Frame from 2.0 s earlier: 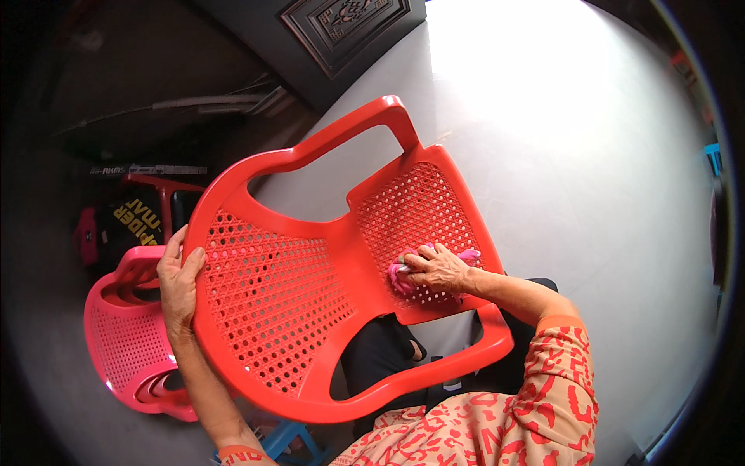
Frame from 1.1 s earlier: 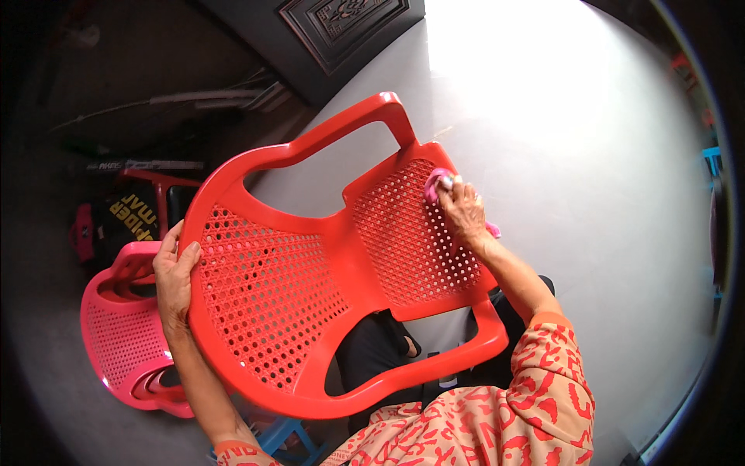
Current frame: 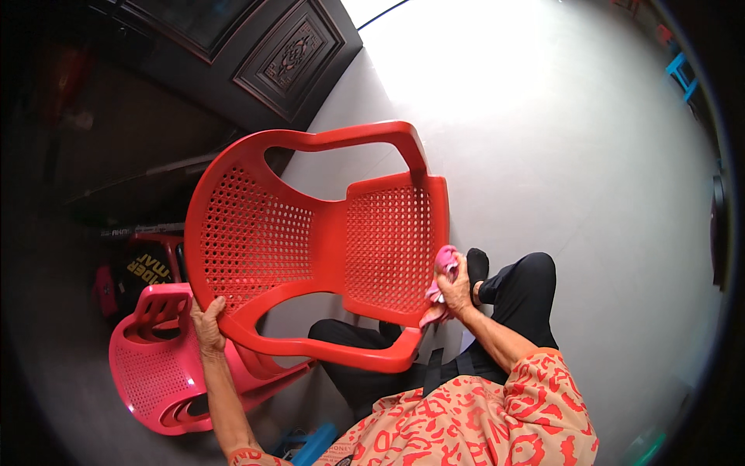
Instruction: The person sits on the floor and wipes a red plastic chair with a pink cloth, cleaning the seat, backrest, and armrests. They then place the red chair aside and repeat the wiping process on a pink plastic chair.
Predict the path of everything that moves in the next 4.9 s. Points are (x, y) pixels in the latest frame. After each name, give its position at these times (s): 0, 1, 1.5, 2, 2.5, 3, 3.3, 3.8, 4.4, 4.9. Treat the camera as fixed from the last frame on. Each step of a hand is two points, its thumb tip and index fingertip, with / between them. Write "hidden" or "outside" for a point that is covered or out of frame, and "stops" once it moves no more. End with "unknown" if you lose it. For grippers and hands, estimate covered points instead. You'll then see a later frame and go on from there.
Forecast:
pink cloth: (443, 274) (356, 147) (419, 157) (410, 156) (345, 148) (428, 161) (430, 193) (433, 210) (446, 219) (454, 219)
left hand: (220, 300)/(208, 282) (429, 297)/(397, 249) (426, 293)/(394, 246) (435, 298)/(408, 244) (436, 298)/(409, 244) (432, 299)/(405, 243) (428, 302)/(401, 247) (425, 302)/(399, 247) unknown
right hand: (442, 274)/(453, 254) (354, 162)/(348, 147) (421, 171)/(417, 145) (412, 169)/(400, 151) (347, 155)/(340, 135) (421, 161)/(443, 141) (435, 179)/(444, 173) (435, 193)/(437, 193) (443, 200)/(438, 203) (450, 207)/(441, 202)

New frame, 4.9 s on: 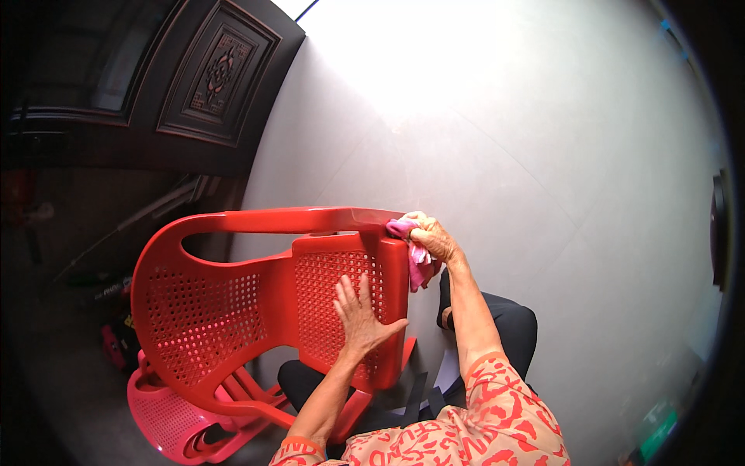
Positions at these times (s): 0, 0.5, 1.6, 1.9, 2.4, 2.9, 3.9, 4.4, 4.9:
pink cloth: (414, 247) (419, 234) (398, 226) (391, 230) (413, 228) (416, 226) (397, 299) (396, 231) (393, 301)
left hand: (406, 323)/(362, 276) (414, 319)/(369, 274) (411, 315)/(367, 271) (409, 313)/(363, 270) (410, 317)/(367, 273) (411, 320)/(368, 277) (405, 340)/(370, 288) (407, 352)/(374, 296) (396, 330)/(372, 291)
right hand: (407, 235)/(397, 227) (406, 222)/(409, 228) (395, 212)/(386, 204) (391, 220)/(391, 217) (405, 222)/(401, 221) (414, 221)/(408, 215) (390, 314)/(397, 287) (392, 250)/(393, 221) (389, 317)/(397, 294)

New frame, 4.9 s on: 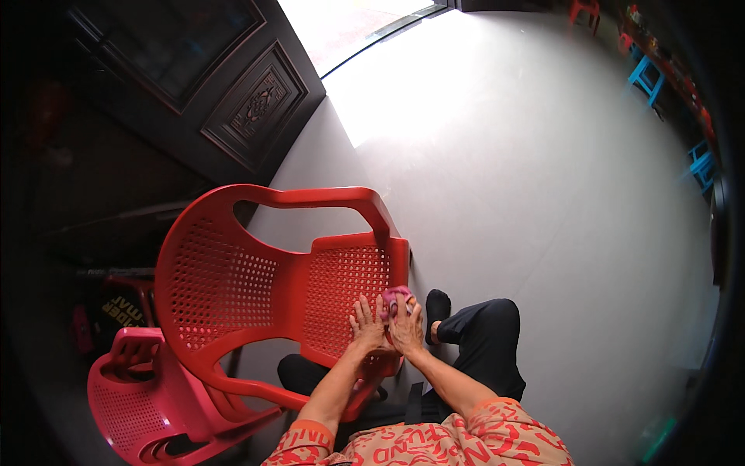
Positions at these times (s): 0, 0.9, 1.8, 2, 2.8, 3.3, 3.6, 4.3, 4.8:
pink cloth: (397, 302) (414, 266) (383, 315) (383, 279) (368, 366) (345, 317) (324, 276) (335, 342) (373, 342)
left hand: (392, 342)/(376, 298) (386, 369)/(372, 307) (361, 364)/(357, 313) (364, 365)/(359, 315) (310, 358)/(296, 338) (307, 374)/(304, 386) (307, 376)/(304, 389) (305, 374)/(302, 387) (301, 370)/(298, 384)
right hand: (392, 318)/(400, 295) (405, 269)/(416, 262) (383, 323)/(379, 311) (381, 283)/(378, 271) (373, 363)/(369, 357) (347, 323)/(339, 313) (332, 285)/(320, 271) (331, 359)/(321, 356) (377, 349)/(367, 343)

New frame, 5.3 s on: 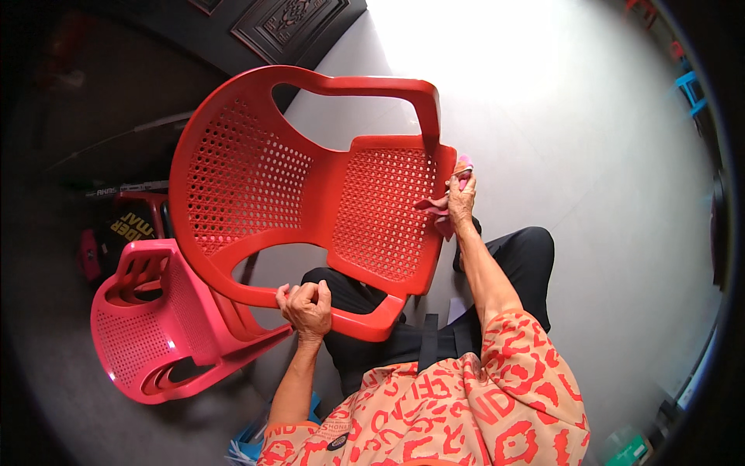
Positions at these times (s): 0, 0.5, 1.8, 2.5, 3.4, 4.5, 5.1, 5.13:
red plastic chair: (322, 198) (321, 204) (316, 202) (317, 203) (322, 198) (343, 150) (434, 93) (435, 88)
pink cloth: (449, 198) (434, 265) (342, 253) (388, 282) (404, 269) (465, 122) (527, 189) (528, 187)
left hand: (321, 281)/(318, 299) (320, 276)/(316, 293) (321, 282)/(323, 296) (318, 278)/(317, 293) (320, 289)/(305, 283) (299, 261)/(300, 249) (337, 125)/(338, 114) (337, 121)/(338, 110)
right hand: (450, 179)/(462, 172) (435, 250)/(443, 251) (342, 264)/(334, 255) (390, 296)/(378, 287) (412, 266)/(410, 253) (452, 125)/(474, 109) (521, 180)/(536, 179) (522, 177)/(537, 176)

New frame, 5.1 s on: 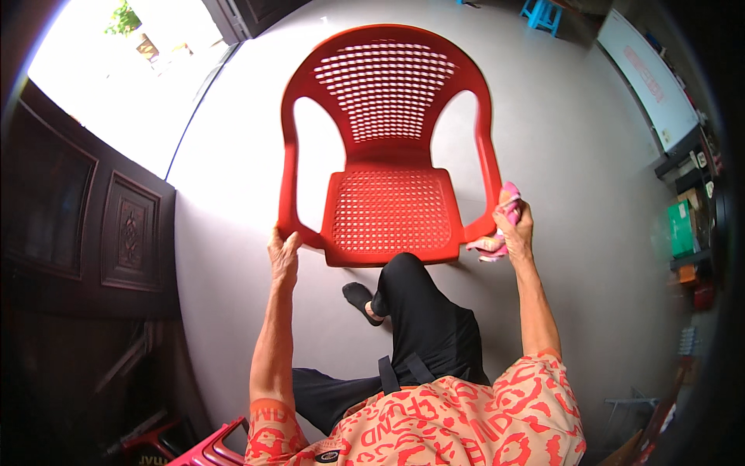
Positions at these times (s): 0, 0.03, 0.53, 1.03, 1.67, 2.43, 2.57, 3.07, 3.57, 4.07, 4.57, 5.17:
red plastic chair: (389, 163) (384, 157) (380, 153) outside stops
pink cloth: (504, 218) (506, 216) (519, 234) (423, 195) (238, 409) outside outside outside outside outside hidden hidden
pink plastic chair: (215, 449) (215, 449) (215, 449) (215, 449) (215, 449) outside outside outside outside hidden hidden hidden
left hand: (297, 233)/(290, 218) (295, 229)/(288, 213) (326, 234)/(316, 218) (288, 356)/(285, 351) outside outside outside outside outside unknown
right hand: (497, 213)/(508, 204) (498, 210)/(509, 203) (513, 224)/(529, 211) (412, 190)/(422, 168) (237, 411)/(234, 410) outside outside outside outside outside unknown

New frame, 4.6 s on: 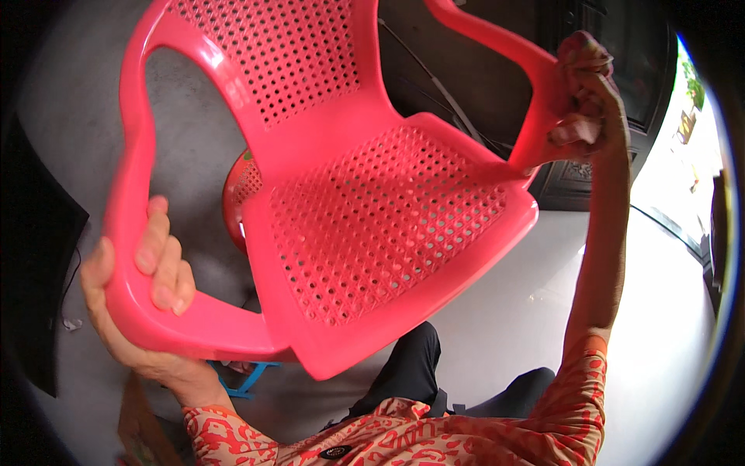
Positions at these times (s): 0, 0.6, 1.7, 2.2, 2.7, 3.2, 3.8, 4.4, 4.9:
pink cloth: (582, 87) (620, 115) (575, 95) (498, 239) (468, 211) (453, 218) (519, 187) (465, 184) (431, 237)
pink plastic chair: (326, 140) (330, 123) (349, 113) (352, 105) (358, 110) (359, 116) (364, 112) stops
left hand: (101, 234)/(157, 195) (170, 161)/(210, 147) (231, 260)/(246, 236) (206, 262)/(214, 261) (255, 201)/(260, 177) (263, 226)/(263, 218) (253, 229)/(250, 224) (263, 222)/(258, 219) (258, 218)/(252, 216)
right hand: (581, 78)/(576, 64) (618, 126)/(615, 100) (579, 76)/(582, 83) (539, 164)/(533, 196) (497, 215)/(518, 216) (417, 245)/(440, 223) (510, 205)/(523, 204) (545, 192)/(539, 190) (367, 253)/(404, 219)

